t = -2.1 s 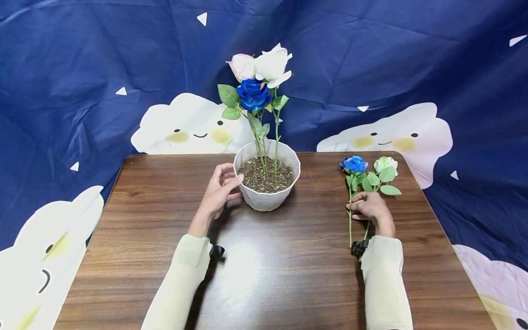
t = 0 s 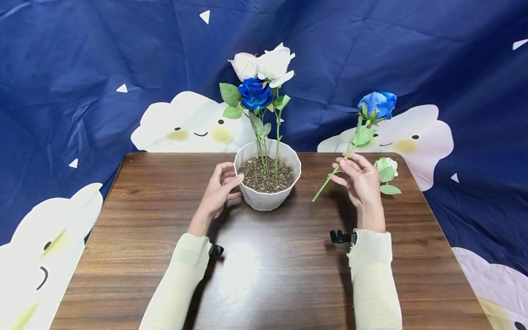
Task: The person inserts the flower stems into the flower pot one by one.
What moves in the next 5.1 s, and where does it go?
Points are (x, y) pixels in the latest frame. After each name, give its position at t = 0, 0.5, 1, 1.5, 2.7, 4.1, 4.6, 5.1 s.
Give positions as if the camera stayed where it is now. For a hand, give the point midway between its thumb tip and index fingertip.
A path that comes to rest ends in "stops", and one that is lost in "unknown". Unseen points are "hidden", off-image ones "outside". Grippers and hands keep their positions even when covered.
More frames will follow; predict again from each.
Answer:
light blue rose: (361, 134) (356, 119) (345, 106) (324, 112) (297, 114) (279, 126) (279, 123) (295, 117)
right hand: (348, 158) (341, 145) (330, 134) (310, 139) (296, 140) (286, 150) (285, 148) (296, 145)

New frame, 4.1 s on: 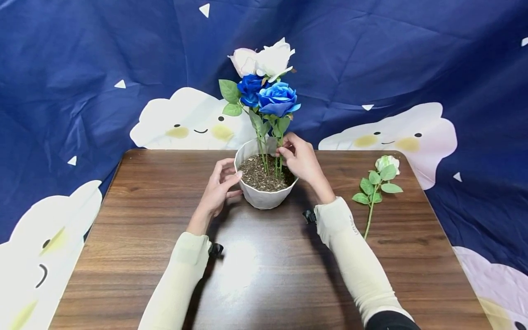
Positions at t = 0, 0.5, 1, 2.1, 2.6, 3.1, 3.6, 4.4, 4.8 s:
light blue rose: (279, 124) (279, 121) (296, 114) (282, 107) stops
right hand: (287, 149) (286, 146) (297, 143) (355, 152) (379, 165) (385, 184) (380, 200) (374, 207) (376, 198)

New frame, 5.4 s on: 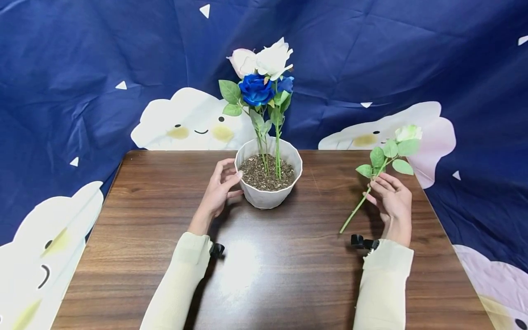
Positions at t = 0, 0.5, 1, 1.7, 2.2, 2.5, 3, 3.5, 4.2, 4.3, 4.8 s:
pale green rose with leafy stem: (381, 168) (376, 157) (373, 151) (370, 134) (365, 120) (358, 110) (343, 98) (321, 96) (283, 102) (281, 102) (270, 101)
right hand: (379, 178) (374, 169) (371, 162) (365, 148) (361, 137) (356, 127) (341, 117) (317, 118) (284, 127) (282, 127) (271, 128)

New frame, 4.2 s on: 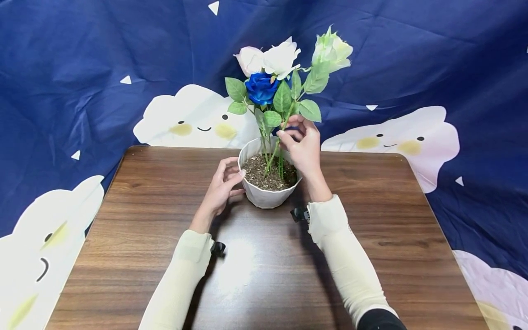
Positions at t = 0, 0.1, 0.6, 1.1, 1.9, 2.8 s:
pale green rose with leafy stem: (295, 102) (292, 102) (279, 100) (265, 107) (264, 112) (266, 112)
right hand: (289, 127) (287, 127) (277, 128) (269, 133) (268, 140) (270, 140)

